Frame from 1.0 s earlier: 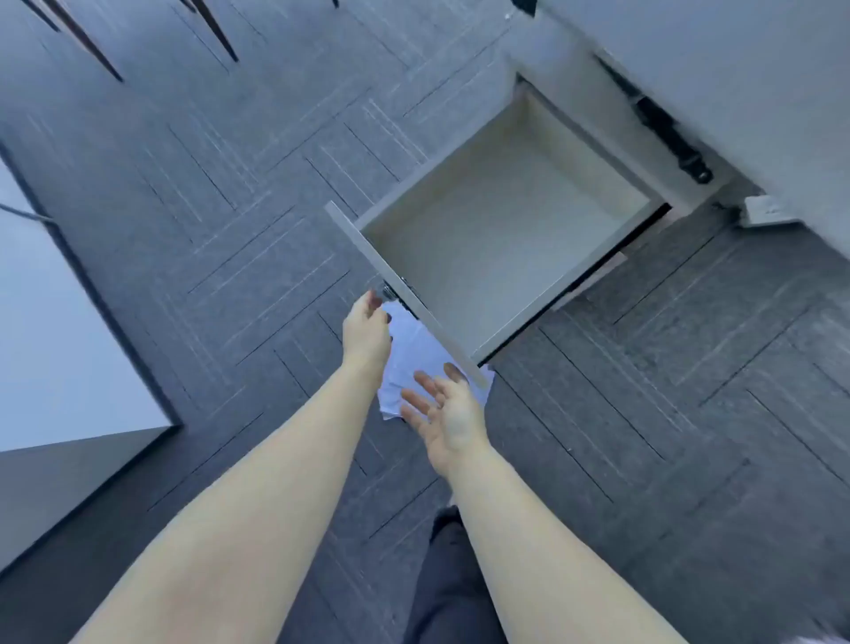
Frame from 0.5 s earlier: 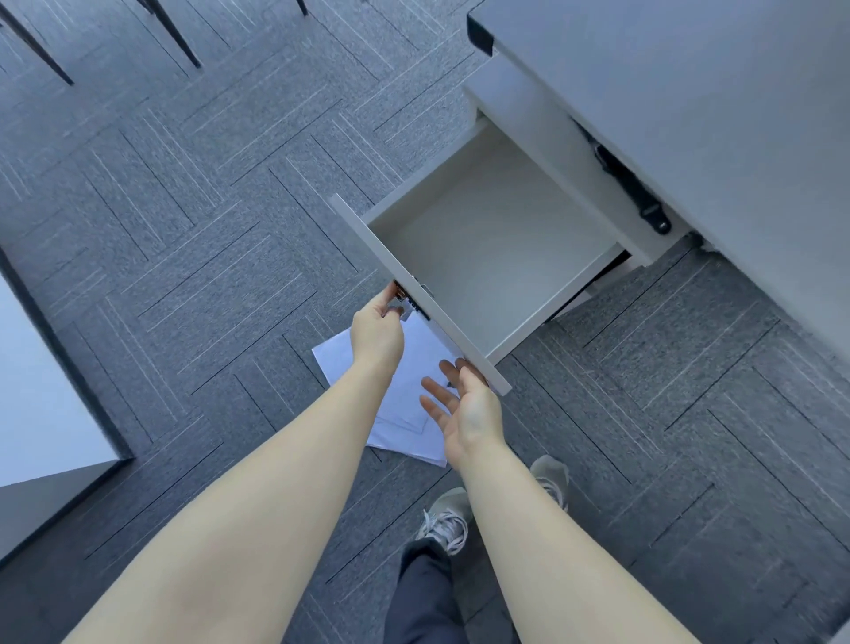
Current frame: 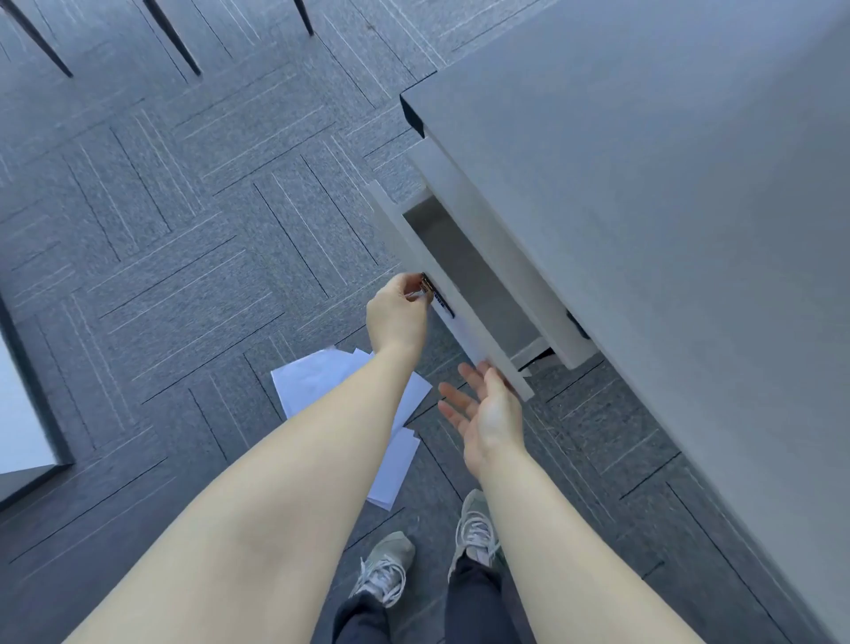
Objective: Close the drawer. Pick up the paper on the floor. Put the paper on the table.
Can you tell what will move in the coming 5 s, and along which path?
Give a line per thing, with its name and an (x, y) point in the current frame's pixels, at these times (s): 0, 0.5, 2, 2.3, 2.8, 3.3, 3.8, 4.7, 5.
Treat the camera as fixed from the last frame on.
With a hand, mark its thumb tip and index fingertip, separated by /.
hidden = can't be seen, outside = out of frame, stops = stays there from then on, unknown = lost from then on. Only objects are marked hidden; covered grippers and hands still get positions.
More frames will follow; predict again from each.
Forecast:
light grey drawer: (458, 281) (485, 265) hidden hidden hidden hidden hidden (501, 295) (501, 295)
stack of white paper sheets: (348, 405) (348, 405) (351, 420) (341, 416) (329, 424) (345, 452) (346, 475) outside hidden
left hand: (425, 297)/(429, 280) (472, 272)/(467, 259) (327, 405)/(310, 401) (317, 412)/(301, 409) (294, 417)/(285, 420) (313, 465)/(293, 460) (302, 463)/(299, 470) outside outside
right hand: (490, 368)/(476, 363) (529, 346)/(519, 331) (392, 423)/(405, 430) (366, 412)/(367, 415) (348, 401)/(348, 400) (353, 420)/(358, 399) (354, 444)/(349, 442) (642, 45)/(637, 154) unknown

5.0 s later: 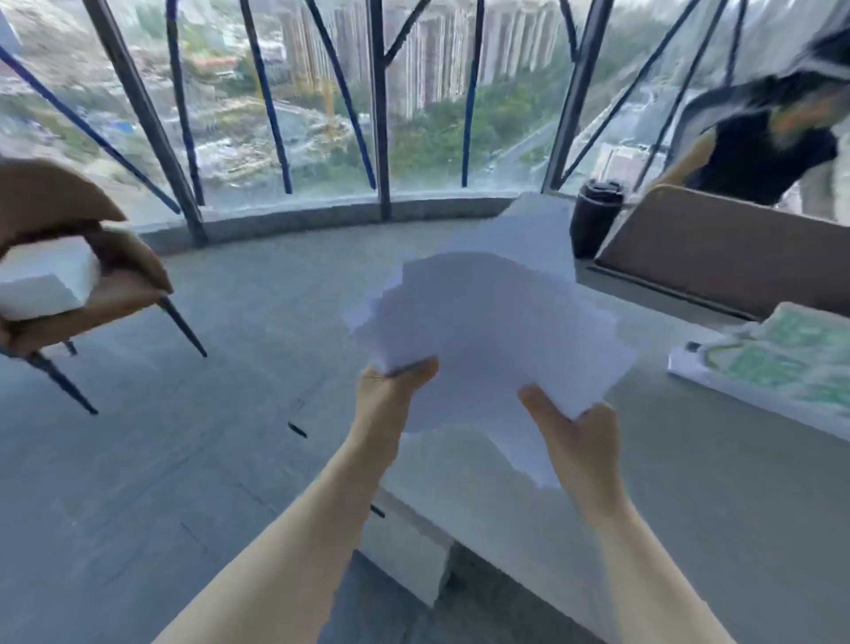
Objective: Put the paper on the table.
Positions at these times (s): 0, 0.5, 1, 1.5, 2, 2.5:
stack of white paper sheets: (491, 345) (548, 374) (614, 337) (628, 353) (615, 387) (496, 322)
left hand: (442, 369)/(432, 355) (508, 404)/(502, 397) (537, 313)/(543, 279) (553, 349)/(546, 333) (552, 374)/(550, 360) (442, 303)/(435, 300)
right hand: (522, 392)/(534, 420) (601, 379)/(611, 360) (687, 328)/(675, 330) (698, 392)/(708, 400) (707, 416)/(753, 388) (548, 341)/(543, 351)

